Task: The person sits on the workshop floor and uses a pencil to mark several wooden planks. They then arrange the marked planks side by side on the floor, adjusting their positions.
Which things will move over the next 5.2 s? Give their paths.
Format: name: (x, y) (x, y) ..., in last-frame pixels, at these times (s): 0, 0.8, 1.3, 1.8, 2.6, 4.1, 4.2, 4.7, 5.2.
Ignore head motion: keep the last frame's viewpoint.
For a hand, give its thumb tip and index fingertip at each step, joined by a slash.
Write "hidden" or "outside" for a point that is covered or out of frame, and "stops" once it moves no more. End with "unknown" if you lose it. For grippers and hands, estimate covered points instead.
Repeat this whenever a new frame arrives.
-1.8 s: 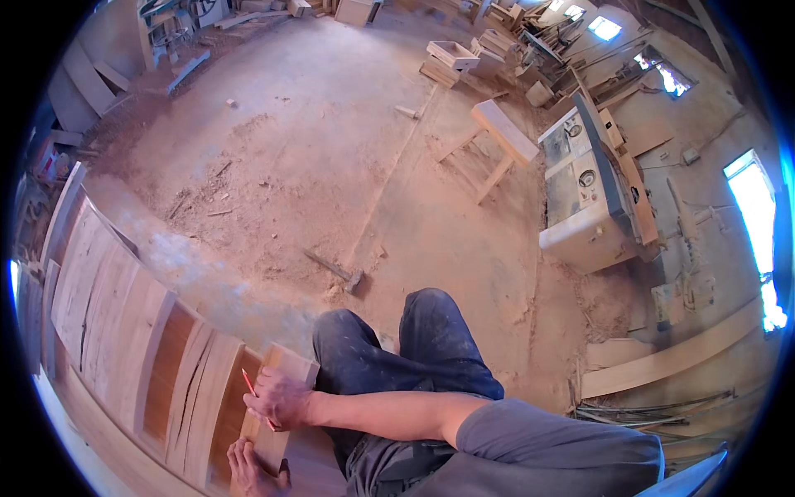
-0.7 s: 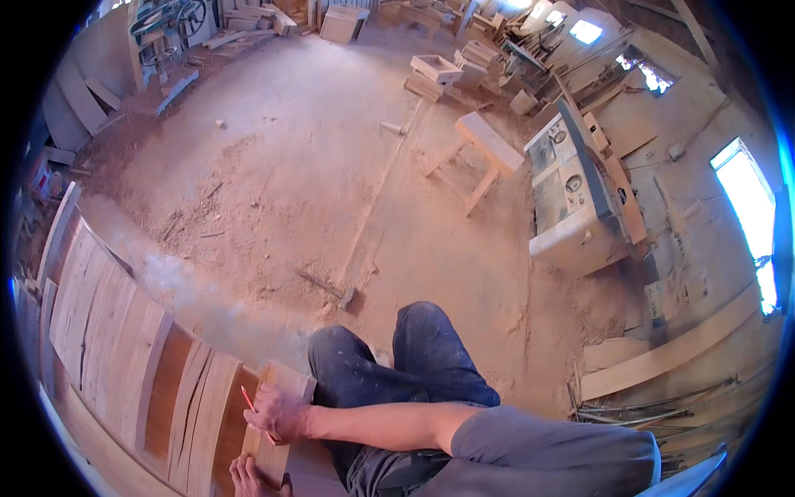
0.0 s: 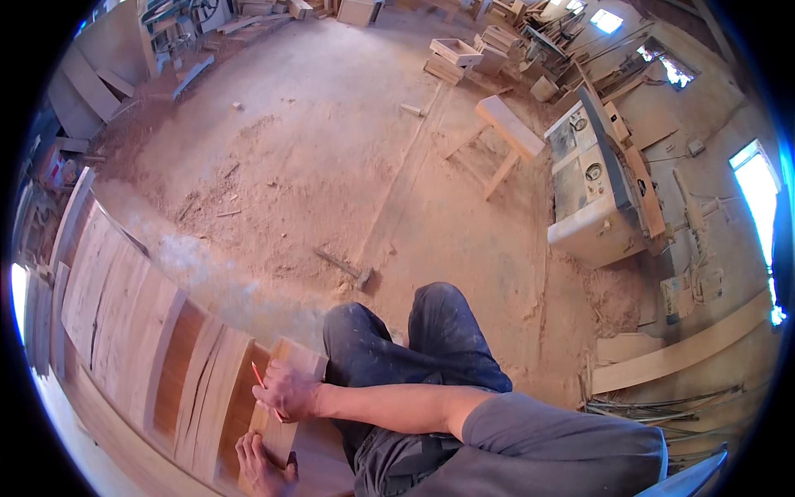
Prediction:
red pencil: (266, 389) (266, 389) (269, 390) (264, 385) (284, 388) (286, 389) (283, 385) (304, 405) (298, 400)
smooth wooden plank with tenon: (275, 425) (274, 424) (276, 424) (284, 436) (294, 437) (283, 448) (281, 445) (289, 430) (286, 436)
wooden plank with a dark knot: (154, 355) (154, 355) (154, 355) (154, 355) (169, 341) (178, 397) (184, 399) (216, 392) (216, 387)
left hand: (289, 459)/(253, 433) (289, 458)/(259, 433) (290, 458)/(261, 434) (288, 456)/(252, 434) (144, 420)/(146, 430) (181, 428)/(163, 414) (186, 428)/(166, 414) (219, 417)/(192, 401) (204, 405)/(202, 399)
right hand: (265, 402)/(272, 397) (265, 402)/(273, 397) (267, 402)/(275, 397) (266, 399)/(272, 396) (279, 396)/(284, 392) (283, 400)/(276, 396) (295, 410)/(285, 406) (310, 413)/(301, 413) (310, 410)/(302, 411)

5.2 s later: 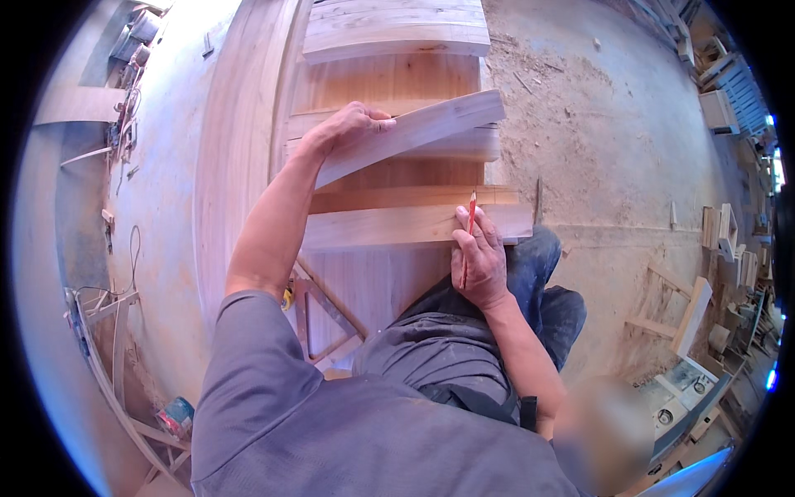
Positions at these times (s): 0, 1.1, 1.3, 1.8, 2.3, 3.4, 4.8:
red pencil: (470, 227) (510, 214) (557, 230) (540, 237) stops
wooden plank with a dark knot: (397, 134) (394, 133) (391, 136) (387, 150) (383, 150) (400, 138) (368, 122)
left hand: (392, 127)/(389, 123) (320, 180)/(300, 146) (303, 181)/(287, 163) (296, 197)/(275, 163) (298, 197)/(263, 161) (353, 165)/(336, 137) (359, 94)/(358, 123)
right hand: (461, 243)/(460, 235) (485, 244)/(490, 231) (532, 225)/(544, 215) (524, 232)/(532, 227) (529, 231)/(535, 224) (522, 233)/(532, 226) (521, 236)/(528, 228)

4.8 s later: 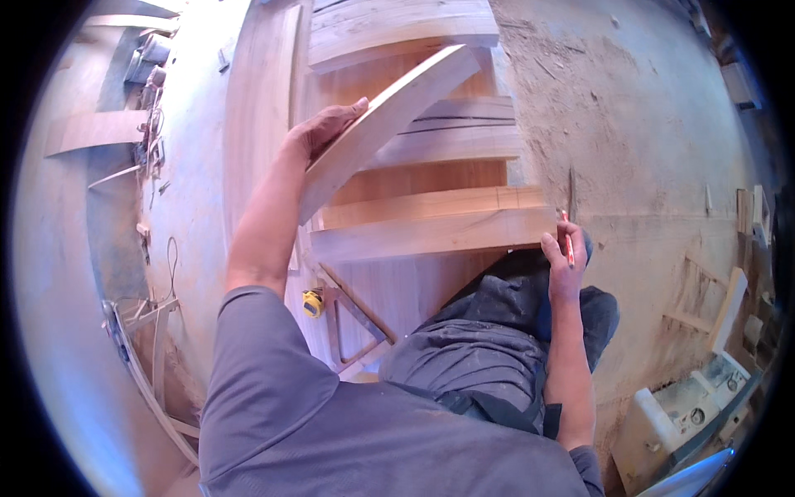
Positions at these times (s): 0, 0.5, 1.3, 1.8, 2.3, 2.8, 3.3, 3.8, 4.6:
red pencil: (568, 239) (564, 238) (571, 232) (571, 242) (583, 238) (572, 218) (565, 217) stops
wooden plank with a dark knot: (379, 127) (398, 114) (408, 147) (408, 147) (408, 147) (408, 147) (411, 142) (414, 173) (421, 188)
left hand: (362, 101)/(367, 129) (383, 117)/(379, 127) (330, 193)/(306, 174) (297, 256)/(302, 242) (312, 260)/(302, 241) (333, 236)/(299, 222) (403, 165)/(403, 130) (407, 196)/(404, 154) (422, 256)/(430, 195)
right hand: (544, 234)/(552, 225) (541, 235)/(549, 224) (541, 234)/(555, 216) (544, 255)/(560, 226) (564, 250)/(576, 222) (549, 206)/(555, 204) (540, 206)/(548, 203) stops

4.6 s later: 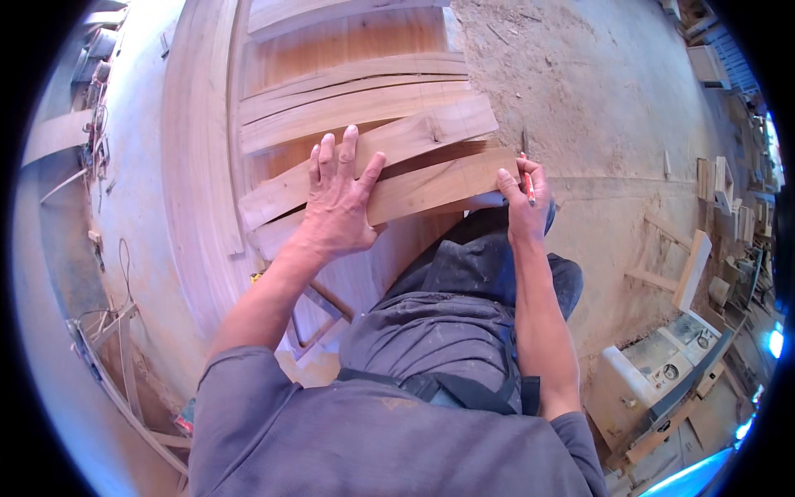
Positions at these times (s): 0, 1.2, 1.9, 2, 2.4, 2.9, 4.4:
red pencil: (527, 179) (527, 206) (531, 205) (534, 209) (522, 203) (408, 202) (494, 140)
smooth wooden plank with tenon: (391, 199) (344, 174) (344, 160) (348, 145) (381, 182) (370, 190) (368, 191)
wooden plank with a dark knot: (370, 152) (296, 172) (305, 147) (318, 147) (365, 148) (364, 151) (361, 154)
left hand: (374, 223)/(380, 156) (255, 171)/(294, 149) (292, 136)/(333, 114) (340, 149)/(348, 115) (368, 206)/(370, 138) (334, 221)/(308, 160) (332, 222)/(320, 166)
right hand: (501, 168)/(510, 161) (512, 194)/(512, 188) (523, 196)/(517, 190) (528, 196)/(519, 190) (522, 199)/(502, 183) (395, 196)/(388, 189) (464, 124)/(456, 117)

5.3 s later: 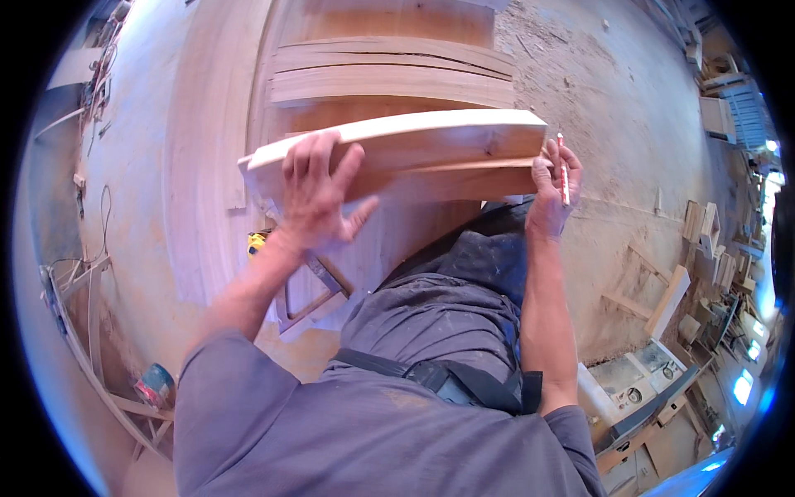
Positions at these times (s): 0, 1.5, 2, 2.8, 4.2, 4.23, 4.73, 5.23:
red pencil: (563, 169) hidden (513, 188) (516, 111) hidden hidden (540, 125) (527, 126)
smooth wooden plank with tenon: (410, 185) (399, 191) (386, 197) (390, 200) (360, 206) stops
wooden plank with a dark knot: (397, 140) (401, 158) (382, 160) (385, 164) (358, 169) (357, 170) (360, 168) (371, 179)
left hand: (368, 201)/(358, 148) (377, 206)/(417, 127) (355, 184)/(365, 120) (417, 159)/(402, 137) (415, 161)/(402, 158) (416, 161)/(402, 158) (406, 161)/(396, 158) (402, 90)/(357, 132)
right hand: (536, 161)/(556, 150) (545, 172)/(527, 162) (503, 171)/(499, 158) (493, 110)/(500, 103) (532, 106)/(528, 108) (533, 103)/(526, 111) (522, 99)/(511, 119) (528, 130)/(523, 118)

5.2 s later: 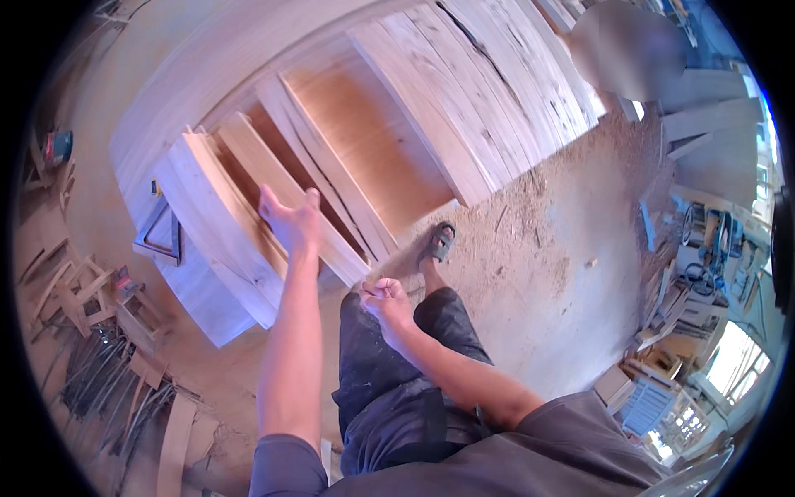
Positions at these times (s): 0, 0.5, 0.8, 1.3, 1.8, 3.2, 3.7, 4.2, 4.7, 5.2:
red pencil: (373, 292) (409, 264) (431, 247) (467, 220) (466, 217) (454, 252) (489, 215) (473, 224) stops
pale narrow wooden plank: (292, 196) (286, 194) (281, 192) (278, 187) (275, 183) (285, 189) (282, 189) (277, 185) (281, 189) (277, 195)
wooden plank with small knots: (420, 112) (420, 112) (414, 110) (392, 125) (391, 123) (414, 139) (390, 141) (383, 140) (376, 149) (384, 151)
left hand: (310, 193)/(259, 189) (317, 171)/(281, 172) (312, 178)/(281, 177) (316, 178)/(285, 178) (317, 178)/(285, 178) (317, 175)/(285, 173) (315, 177)/(283, 175) (316, 178)/(285, 177) (314, 178)/(282, 177) (307, 178)/(275, 178)
right hand: (368, 296)/(379, 284) (470, 210)/(468, 203) (463, 216)/(463, 203) (438, 238)/(458, 208) (435, 237)/(460, 205) (472, 225)/(438, 231) (445, 238)/(470, 214) (455, 234)/(456, 220) (436, 248)/(452, 227) (432, 247)/(453, 224)

